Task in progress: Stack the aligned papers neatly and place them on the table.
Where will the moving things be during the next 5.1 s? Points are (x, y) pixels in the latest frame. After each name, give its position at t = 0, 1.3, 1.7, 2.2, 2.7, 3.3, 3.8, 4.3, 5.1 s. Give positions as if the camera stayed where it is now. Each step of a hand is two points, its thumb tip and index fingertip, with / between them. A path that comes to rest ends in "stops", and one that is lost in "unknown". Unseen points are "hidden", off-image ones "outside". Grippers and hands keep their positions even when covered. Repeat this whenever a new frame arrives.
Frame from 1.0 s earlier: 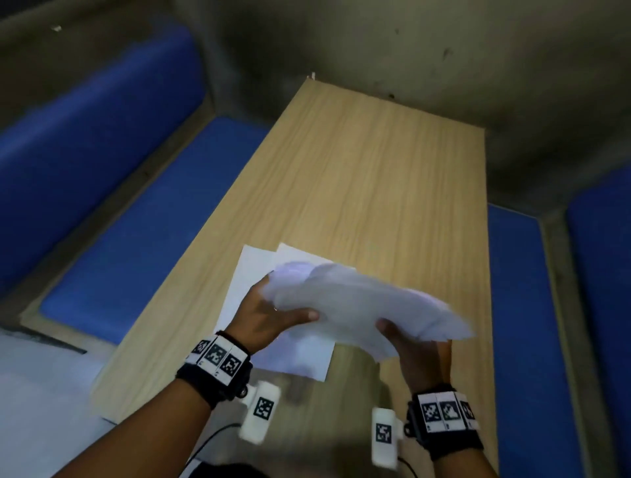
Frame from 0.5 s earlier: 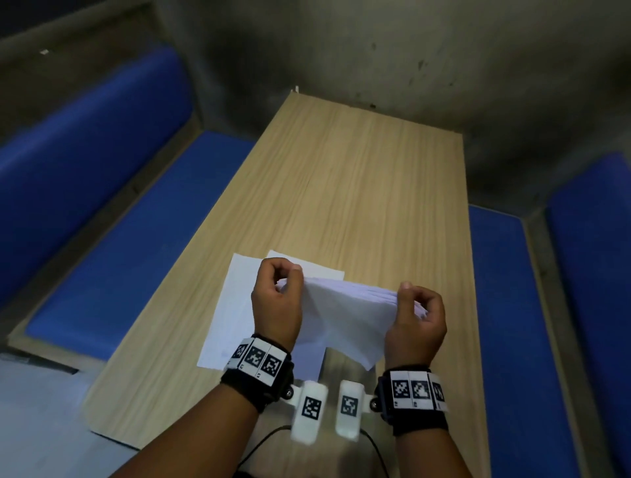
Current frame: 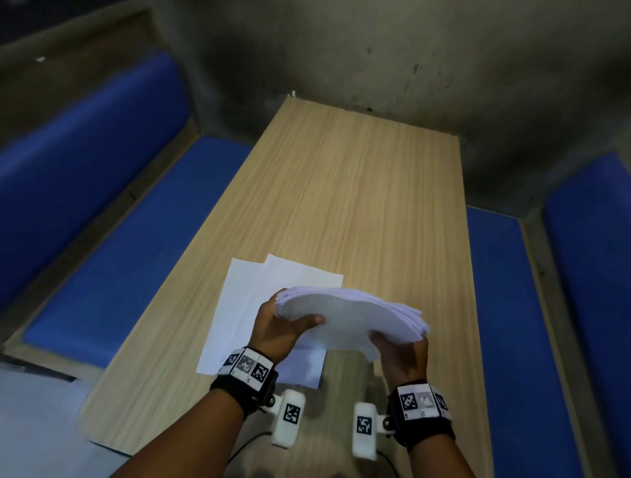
thick stack of white paper: (350, 317) (125, 295) (109, 324) (124, 326) (173, 348) (186, 355) (248, 331) (358, 320) (372, 324)
white paper sheet: (296, 310) (284, 306) (273, 316) (282, 327) (316, 349) (295, 364) (336, 326) hidden hidden
white paper sheet: (240, 315) (240, 315) (240, 315) (240, 315) (240, 315) (296, 368) (407, 289) hidden hidden
left hand: (324, 316)/(310, 301) (113, 325)/(93, 326) (99, 351)/(82, 353) (110, 349)/(91, 353) (146, 358)/(132, 355) (162, 365)/(150, 360) (253, 339)/(244, 335) (330, 329)/(316, 314) (321, 275)/(324, 292)
right hand: (370, 329)/(380, 312) (271, 327)/(326, 315) (280, 341)/(333, 308) (305, 346)/(323, 332) (340, 364)/(348, 345) (323, 359)/(339, 321) (366, 339)/(378, 322) (376, 346)/(397, 322) (441, 312)/(425, 321)

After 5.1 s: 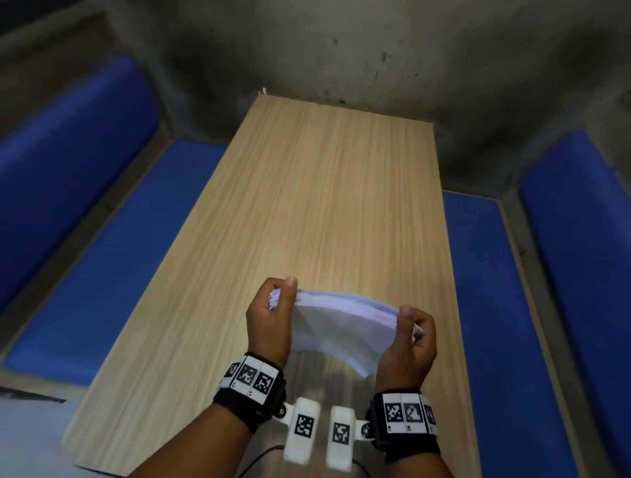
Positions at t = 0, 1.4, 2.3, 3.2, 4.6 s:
thick stack of white paper: (343, 325) (324, 358) (306, 308) (311, 342) (311, 313)
left hand: (291, 280)/(295, 297) (289, 365)/(295, 261) (272, 334)/(276, 319) (269, 356)/(264, 349) (276, 326)/(272, 304)
right hand: (408, 308)/(396, 317) (369, 346)/(373, 348) (344, 345)/(350, 343) (343, 366)/(351, 359) (325, 359)/(351, 293)

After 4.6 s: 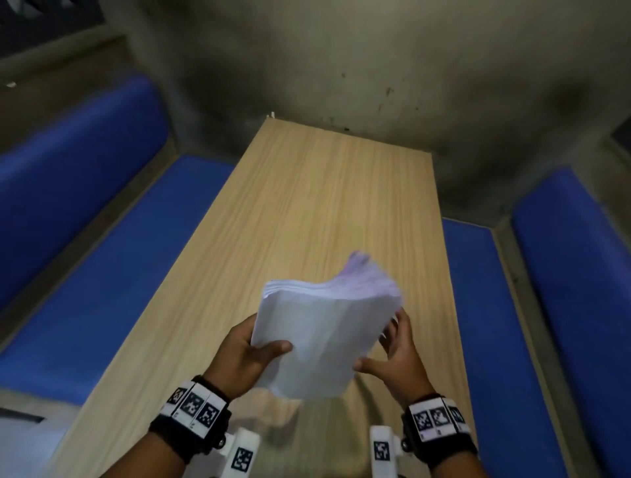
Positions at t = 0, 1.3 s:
thick stack of white paper: (325, 330) (321, 353)
left hand: (290, 342)/(289, 320) (292, 363)/(282, 336)
right hand: (339, 378)/(363, 312) (344, 372)/(354, 350)

